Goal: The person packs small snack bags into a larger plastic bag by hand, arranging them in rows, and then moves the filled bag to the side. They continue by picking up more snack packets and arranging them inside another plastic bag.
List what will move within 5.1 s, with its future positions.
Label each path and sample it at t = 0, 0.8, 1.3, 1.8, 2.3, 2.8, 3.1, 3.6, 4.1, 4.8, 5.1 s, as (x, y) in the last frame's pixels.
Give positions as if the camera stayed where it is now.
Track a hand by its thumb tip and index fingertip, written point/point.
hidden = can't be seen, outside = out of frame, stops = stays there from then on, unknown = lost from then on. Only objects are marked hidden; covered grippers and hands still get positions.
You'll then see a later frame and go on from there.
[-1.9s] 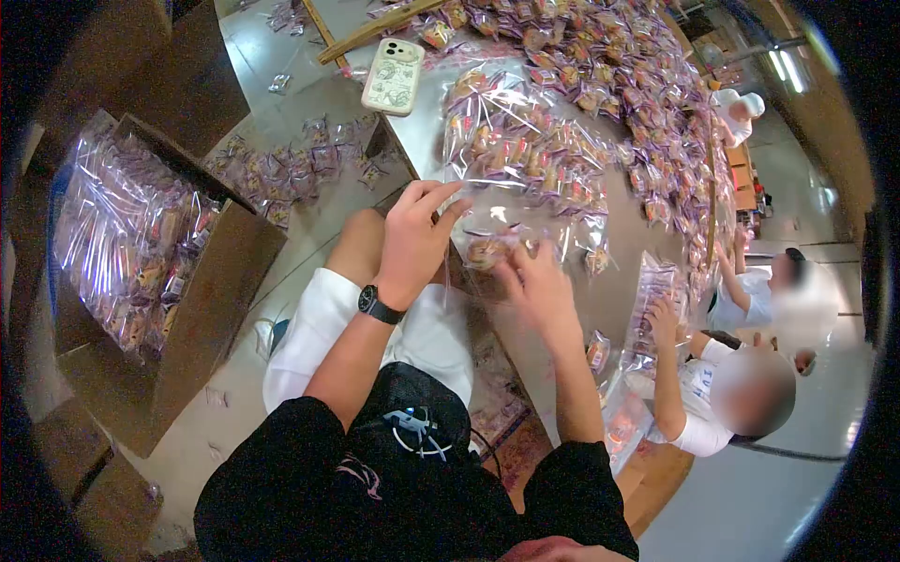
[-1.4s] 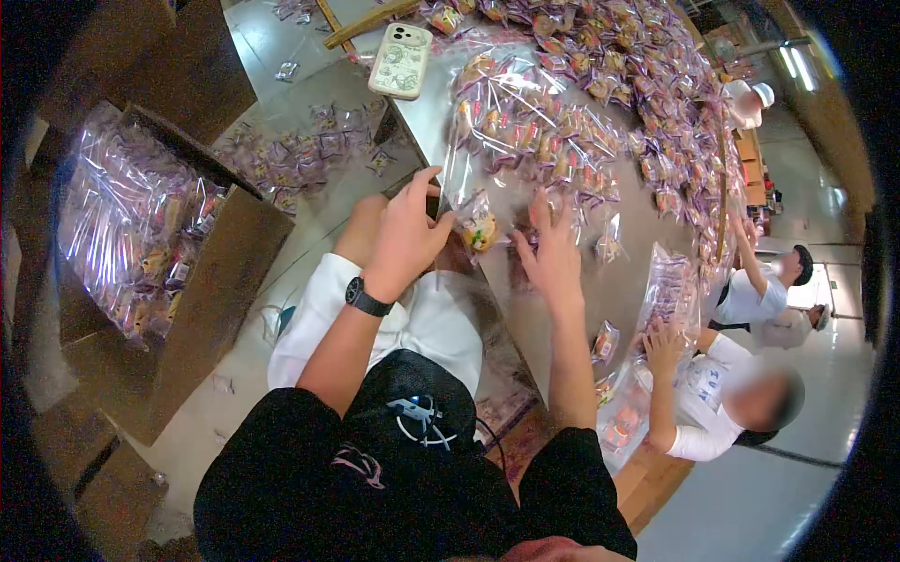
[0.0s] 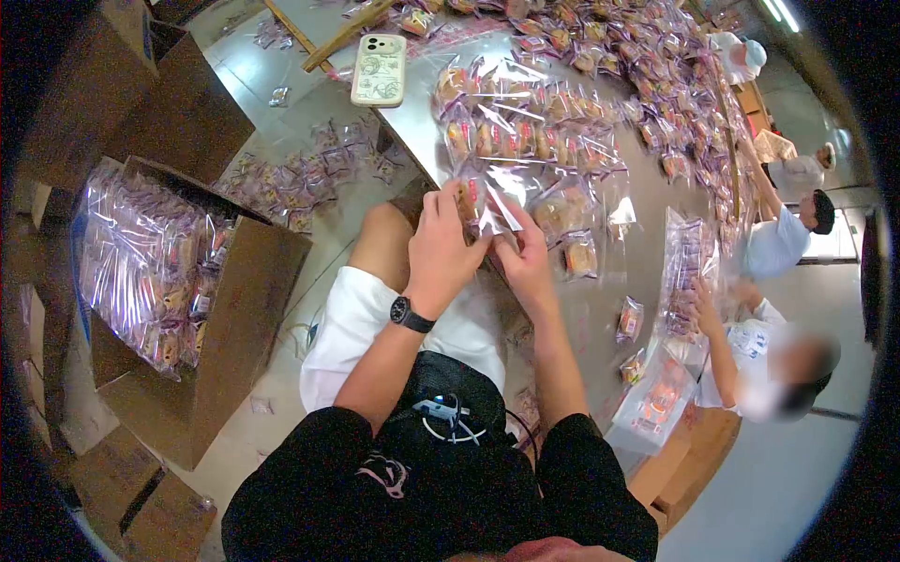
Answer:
small purple-edged snack packet: (467, 200) (469, 193) (460, 181) (463, 169) stops
small purple-edged snack packet: (502, 215) (498, 207) (491, 198) (490, 193) (485, 181) (487, 172) (489, 175) hidden hidden hidden hidden
left hand: (484, 233)/(456, 183) (478, 229)/(449, 194) (486, 236)/(494, 218) (500, 266)/(508, 256) (498, 231)/(512, 197) (494, 221)/(499, 186) (498, 224)/(500, 186) (513, 192)/(517, 158) (517, 184)/(515, 157) (519, 183)/(509, 146) (516, 181)/(504, 141)
right hand: (498, 238)/(495, 201) (515, 198)/(525, 187) (497, 237)/(509, 197) (500, 231)/(507, 195) (502, 226)/(499, 195) (509, 186)/(531, 154) (505, 176)/(549, 151) (507, 180)/(545, 151) (511, 180)/(546, 151) (512, 181)/(552, 151) (515, 179)/(555, 150)

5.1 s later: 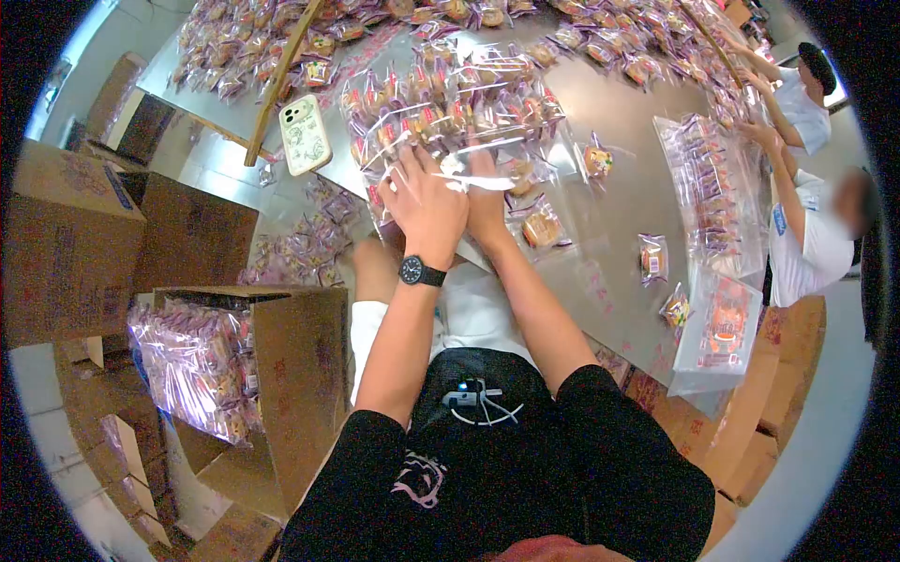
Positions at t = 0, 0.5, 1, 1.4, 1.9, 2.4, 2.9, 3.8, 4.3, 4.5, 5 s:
large clear plastic bag with rows of snacks: (453, 146) (460, 141) (457, 136) (453, 136) (454, 133) (451, 126) (447, 124) (442, 117) stops
small purple-edged snack packet: (522, 176) (517, 180) (511, 178) (504, 168) (478, 140) (470, 132) (455, 127) hidden hidden hidden hidden
left hand: (451, 176)/(419, 148) (434, 179)/(434, 145) (459, 172)/(459, 138) (465, 162)/(471, 126) (451, 145)/(448, 132) (443, 144)/(443, 136) (442, 137)/(435, 112) (437, 126)/(432, 104) (444, 132)/(421, 96) (447, 129)/(439, 91) (454, 122)/(454, 99)
right hand: (456, 173)/(476, 128) (503, 195)/(516, 159) (498, 189)/(514, 158) (518, 165)/(514, 146) (481, 157)/(501, 130) (464, 144)/(482, 117) (461, 136)/(467, 111) (459, 123)/(449, 97) (474, 128)/(474, 82) (473, 126)/(478, 88) (483, 128)/(483, 89)

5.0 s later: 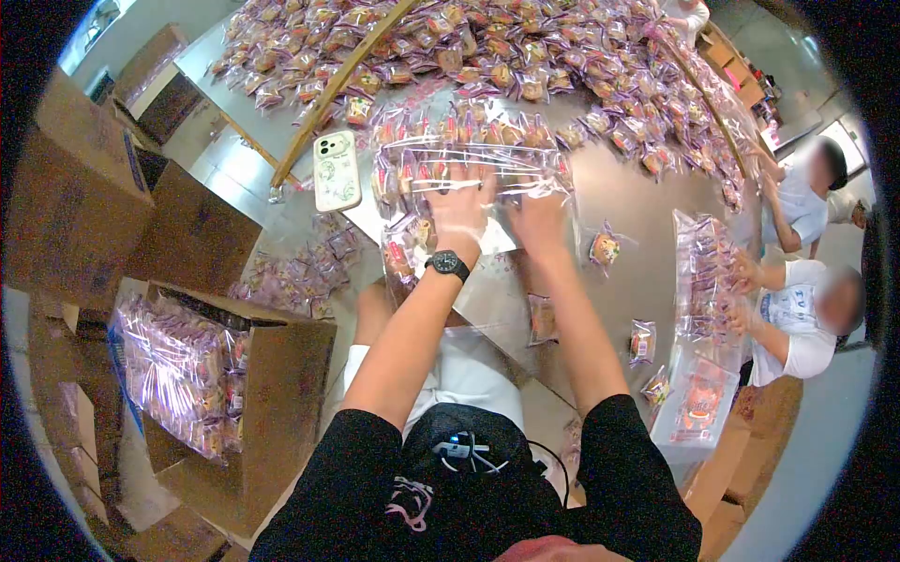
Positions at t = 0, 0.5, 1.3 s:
left hand: (485, 194)/(489, 171) (480, 195)/(482, 163) (484, 224)/(480, 186)
right hand: (511, 205)/(518, 168) (487, 166)/(490, 147) (495, 236)/(503, 199)

